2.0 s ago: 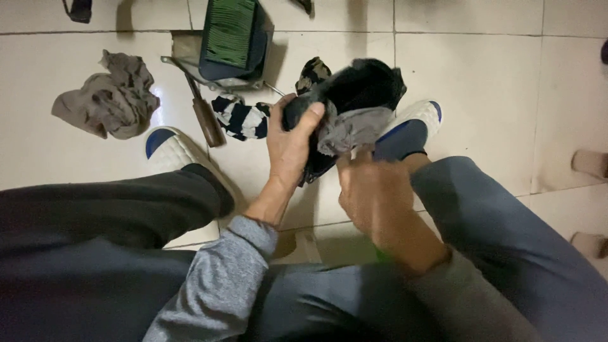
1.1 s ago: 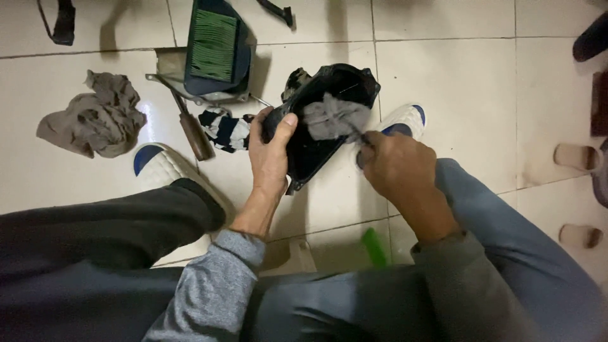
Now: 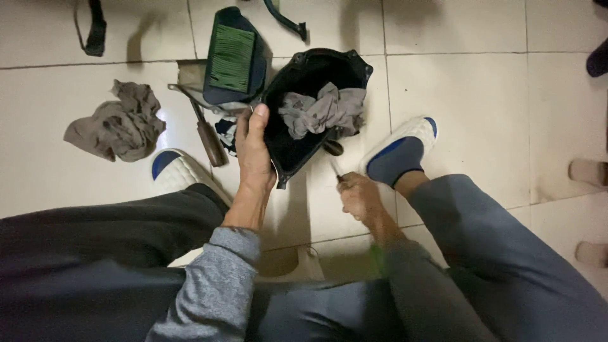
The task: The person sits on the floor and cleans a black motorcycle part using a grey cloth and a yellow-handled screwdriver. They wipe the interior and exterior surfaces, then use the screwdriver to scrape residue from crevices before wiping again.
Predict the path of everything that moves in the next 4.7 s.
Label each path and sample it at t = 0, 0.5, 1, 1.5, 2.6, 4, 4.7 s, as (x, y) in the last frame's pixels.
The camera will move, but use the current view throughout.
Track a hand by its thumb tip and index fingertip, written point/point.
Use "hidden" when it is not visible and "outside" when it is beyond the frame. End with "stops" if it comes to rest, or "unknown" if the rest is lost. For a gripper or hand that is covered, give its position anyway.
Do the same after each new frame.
black plastic air filter housing: (312, 112) (328, 122) (332, 128) (347, 114) (369, 134) (368, 134) (352, 139)
grey cloth: (321, 112) (335, 120) (367, 106) (335, 111) (341, 134) (343, 79) (369, 124)
yellow-handled screwdriver: (340, 177) hidden hidden hidden (282, 126) stops
left hand: (268, 100)/(262, 96) (285, 114)/(275, 104) (294, 112)/(288, 102) (297, 101)/(294, 92) (330, 121)/(313, 102) (312, 117)/(314, 114) (324, 125)/(309, 110)
right hand: (341, 189)/(337, 180) (349, 122)/(372, 122) (352, 128)/(365, 132) (318, 137)/(332, 116) (338, 135)/(343, 131) (341, 100)/(335, 88) (397, 98)/(401, 81)

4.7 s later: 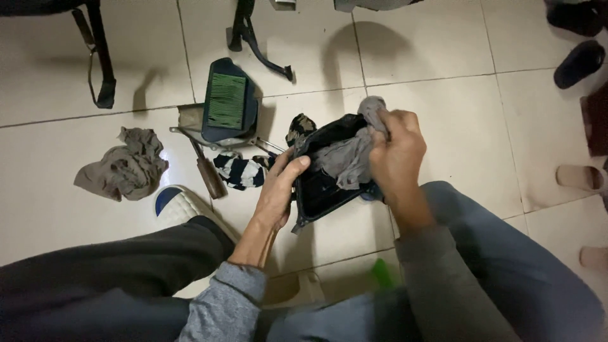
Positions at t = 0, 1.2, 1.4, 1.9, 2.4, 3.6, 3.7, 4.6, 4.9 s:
black plastic air filter housing: (337, 166) (356, 157) (359, 158) (356, 186) (353, 188) (356, 196) (352, 188) (346, 179) (351, 185)
grey cloth: (351, 152) (371, 148) (377, 146) (366, 155) (351, 157) (354, 140) (328, 141) (360, 177) (351, 154)
left hand: (310, 157)/(297, 144) (307, 163)/(307, 140) (310, 167)/(310, 143) (315, 173)/(323, 154) (327, 180)/(334, 162) (342, 189)/(335, 142) (335, 189)/(331, 149) (325, 175)/(322, 142) (323, 173)/(320, 140)
right hand: (373, 128)/(375, 113) (408, 134)/(411, 116) (418, 140)/(423, 125) (385, 155)/(384, 136) (359, 173)/(361, 153) (361, 141)/(359, 116) (339, 157)/(331, 144) (385, 175)/(389, 162) (371, 146)/(371, 131)

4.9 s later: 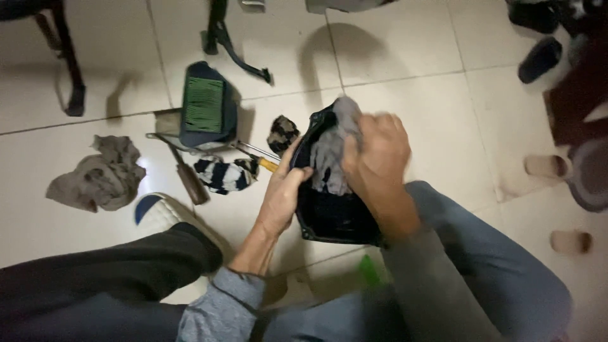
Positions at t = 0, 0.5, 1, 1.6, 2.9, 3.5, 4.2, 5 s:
black plastic air filter housing: (336, 179) (305, 146) (307, 153) (299, 140) (278, 128) (273, 127) (284, 143) (277, 131)
grey cloth: (334, 147) (336, 188) (329, 189) (346, 159) (355, 155) (422, 156) (405, 148) (379, 171)
left hand: (309, 168)/(304, 137) (285, 149)/(279, 122) (284, 153)/(280, 129) (270, 146)/(269, 136) (247, 134)/(249, 137) (237, 133)/(238, 137) (248, 137)/(253, 144) (241, 139)/(246, 137)
right hand: (352, 138)/(352, 124) (368, 189)/(372, 183) (360, 195)/(360, 180) (372, 155)/(371, 141) (350, 172)/(372, 144) (429, 140)/(439, 135) (406, 144)/(413, 125) (382, 167)/(385, 143)

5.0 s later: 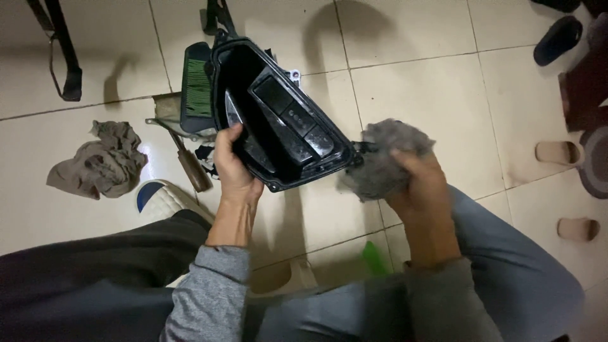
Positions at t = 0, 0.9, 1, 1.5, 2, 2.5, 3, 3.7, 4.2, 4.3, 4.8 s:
black plastic air filter housing: (277, 116) (285, 121) (288, 124) (292, 129) (288, 125) (290, 127) (290, 126) (278, 118) (299, 130) (305, 126) (285, 102)
grey cloth: (385, 160) (373, 158) (370, 161) (375, 164) (380, 169) (377, 171) (378, 168) (374, 168) (389, 172) (387, 179) (394, 163)
left hand: (238, 124)/(245, 123) (244, 118)/(250, 117) (247, 120)/(254, 119) (254, 128)/(260, 130) (248, 123)/(254, 121) (249, 126)/(255, 122) (252, 125)/(257, 119) (244, 119)/(245, 113) (272, 131)/(256, 113) (273, 129)/(261, 111) (257, 122)/(239, 114)
right hand: (388, 155)/(392, 130) (369, 180)/(366, 142) (366, 181)/(365, 145) (363, 184)/(365, 155) (366, 167)/(371, 145) (364, 168)/(372, 145) (370, 179)/(374, 153) (374, 178)/(381, 147) (380, 176)/(389, 146) (388, 168)/(395, 141) (407, 156)/(410, 135)

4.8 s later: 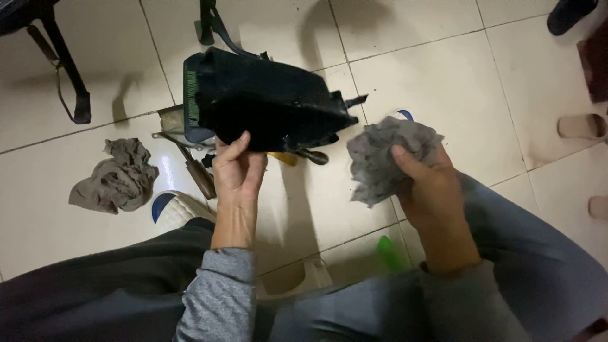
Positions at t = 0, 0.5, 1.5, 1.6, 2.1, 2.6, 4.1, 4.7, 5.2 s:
black plastic air filter housing: (274, 105) (298, 116) (320, 126) (317, 123) (318, 125) (322, 122) (328, 120) (316, 134) (313, 131)
grey cloth: (388, 157) (367, 163) (406, 138) (397, 134) (368, 163) (335, 161) (313, 129) (344, 103) (338, 97)
left hand: (247, 127)/(229, 121) (270, 149)/(254, 124) (275, 141)/(279, 127) (276, 137)/(280, 122) (284, 130)/(286, 119) (283, 131)/(282, 110) (288, 134)/(290, 124) (294, 129)/(298, 127) (285, 128)/(286, 121)
right hand: (399, 149)/(403, 127) (368, 140)/(382, 134) (399, 143)/(410, 120) (394, 138)/(405, 110) (386, 152)/(375, 128) (352, 167)/(331, 145) (326, 156)/(323, 144) (350, 121)/(357, 95) (350, 117)/(348, 94)

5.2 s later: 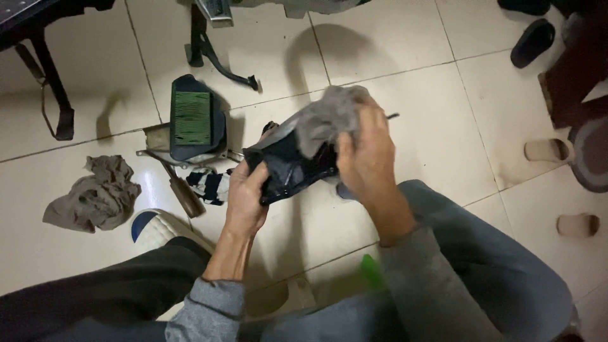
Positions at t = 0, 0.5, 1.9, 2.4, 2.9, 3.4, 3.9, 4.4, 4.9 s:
black plastic air filter housing: (306, 150) (314, 148) (294, 163) (302, 169) (302, 168) (284, 168) (302, 191) (295, 190) (289, 179)
grey cloth: (329, 120) (364, 166) (319, 199) (340, 178) (357, 161) (345, 173) (314, 128) (294, 140) (288, 169)
left hand: (280, 147)/(281, 140) (289, 153)/(285, 138) (252, 141)/(262, 137) (213, 161)/(274, 143) (242, 142)/(264, 153) (229, 133)/(257, 149) (260, 146)/(278, 165) (267, 148)/(280, 165) (260, 149)/(272, 168)
right hand: (340, 137)/(338, 117) (390, 150)/(411, 148) (328, 174)/(326, 160) (344, 169)/(341, 170) (340, 177)/(338, 165) (310, 174)/(345, 157) (306, 143)/(324, 136) (292, 162)/(298, 134) (283, 210)/(271, 184)

